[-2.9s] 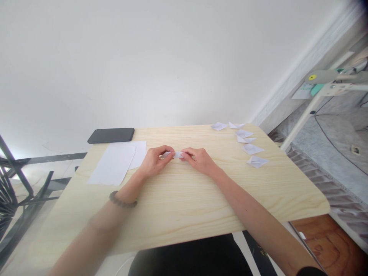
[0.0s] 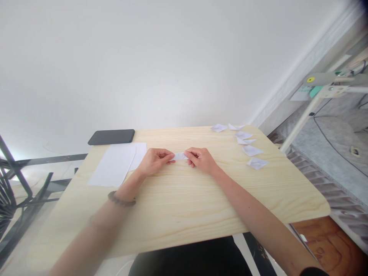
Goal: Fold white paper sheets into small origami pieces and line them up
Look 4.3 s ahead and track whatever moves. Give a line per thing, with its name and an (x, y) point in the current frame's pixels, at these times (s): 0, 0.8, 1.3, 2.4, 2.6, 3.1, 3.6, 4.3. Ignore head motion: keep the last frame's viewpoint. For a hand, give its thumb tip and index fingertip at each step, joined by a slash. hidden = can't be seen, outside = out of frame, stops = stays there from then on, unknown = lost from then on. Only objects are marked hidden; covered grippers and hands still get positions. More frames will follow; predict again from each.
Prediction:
right hand: (187, 154)/(185, 160) (187, 157)/(182, 147) (183, 160)/(180, 163) (184, 159)/(181, 159) (184, 158)/(181, 158) (189, 155)/(184, 150) (190, 152)/(187, 149) (189, 156)/(185, 154)

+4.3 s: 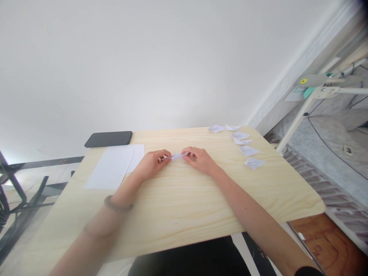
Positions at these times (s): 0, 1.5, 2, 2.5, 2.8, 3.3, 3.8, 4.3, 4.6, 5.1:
left hand: (169, 159)/(171, 159) (175, 165)/(176, 161) (175, 162)/(174, 159) (168, 159)/(170, 160) (167, 159)/(170, 159) (168, 156)/(168, 153) (169, 157)/(172, 158) (172, 162)/(175, 158) (175, 164)/(177, 160) (177, 164)/(178, 159)
right hand: (187, 158)/(182, 155) (179, 166)/(177, 161) (179, 163)/(180, 158) (187, 157)/(183, 158) (188, 156)/(185, 157) (185, 156)/(183, 152) (184, 158)/(181, 158) (183, 160)/(180, 157) (181, 163)/(179, 161) (180, 164)/(178, 160)

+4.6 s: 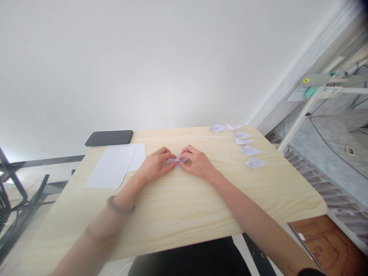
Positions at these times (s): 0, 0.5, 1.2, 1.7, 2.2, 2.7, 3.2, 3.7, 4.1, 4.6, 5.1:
small white origami boat: (178, 160) (179, 161) (178, 155) (176, 157) (179, 154) (179, 154) (204, 139) (221, 137) stops
white paper sheet: (110, 167) (110, 167) (110, 167) (110, 167) (110, 167) (110, 167) (110, 167) (110, 167) (110, 167) (110, 167) (108, 156)
left hand: (176, 163)/(178, 159) (178, 164)/(178, 159) (174, 159)/(176, 154) (174, 162)/(176, 155) (169, 155)/(171, 152) (171, 156)/(172, 153) (172, 157)/(174, 155) (172, 157)/(175, 157) (172, 158)/(176, 157) (171, 160)/(174, 152) (129, 172)/(125, 165)
right hand: (182, 163)/(179, 161) (180, 164)/(179, 159) (187, 157)/(183, 152) (189, 156)/(185, 157) (190, 152)/(188, 151) (189, 152)/(190, 151) (215, 137)/(214, 138) (233, 136)/(229, 136) (231, 135)/(229, 135) (190, 147)/(188, 143) (179, 153)/(176, 151)

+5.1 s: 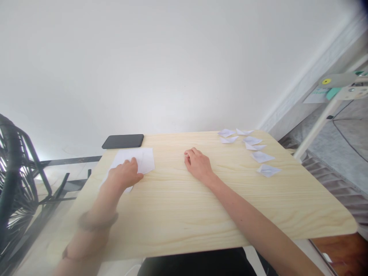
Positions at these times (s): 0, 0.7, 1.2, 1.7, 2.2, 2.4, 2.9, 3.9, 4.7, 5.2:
white paper sheet: (122, 159) (128, 158) (175, 147) (189, 157) (186, 161) (186, 159) (186, 169) (183, 158) (181, 163) (182, 164)
left hand: (140, 174)/(137, 168) (129, 163)/(128, 171) (168, 156)/(176, 156) (170, 157)/(177, 151) (178, 157)/(179, 155) (168, 148)/(180, 155) (173, 153)/(181, 155) (178, 159)/(179, 151) (178, 157)/(178, 153) (178, 158)/(178, 154)
right hand: (187, 158)/(185, 156) (187, 158)/(185, 156) (199, 147)/(191, 149) (197, 154)/(196, 154) (196, 158)/(192, 152) (196, 155)/(191, 152) (199, 157)/(189, 155) (194, 154)/(193, 148) (191, 158)/(190, 152) (191, 156)/(189, 154)

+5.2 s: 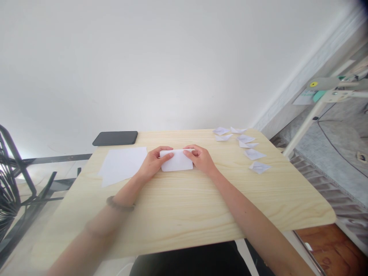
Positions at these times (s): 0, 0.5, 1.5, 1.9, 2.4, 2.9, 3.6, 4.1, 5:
white paper sheet: (177, 160) (176, 161) (176, 161) (176, 161) (176, 161) (176, 162) (177, 166) (177, 169) (177, 170)
left hand: (173, 154)/(173, 151) (172, 153)/(173, 150) (172, 154)/(173, 150) (172, 154)/(173, 150) (172, 154)/(172, 150) (172, 155)/(174, 152) (176, 156)/(177, 157) (175, 157)/(176, 159) (175, 158)/(176, 160)
right hand: (186, 153)/(184, 151) (186, 153)/(184, 151) (186, 154)/(183, 150) (186, 154)/(183, 150) (186, 154)/(183, 149) (186, 155)/(183, 150) (181, 156)/(178, 157) (185, 159)/(184, 161) (183, 162)/(181, 165)

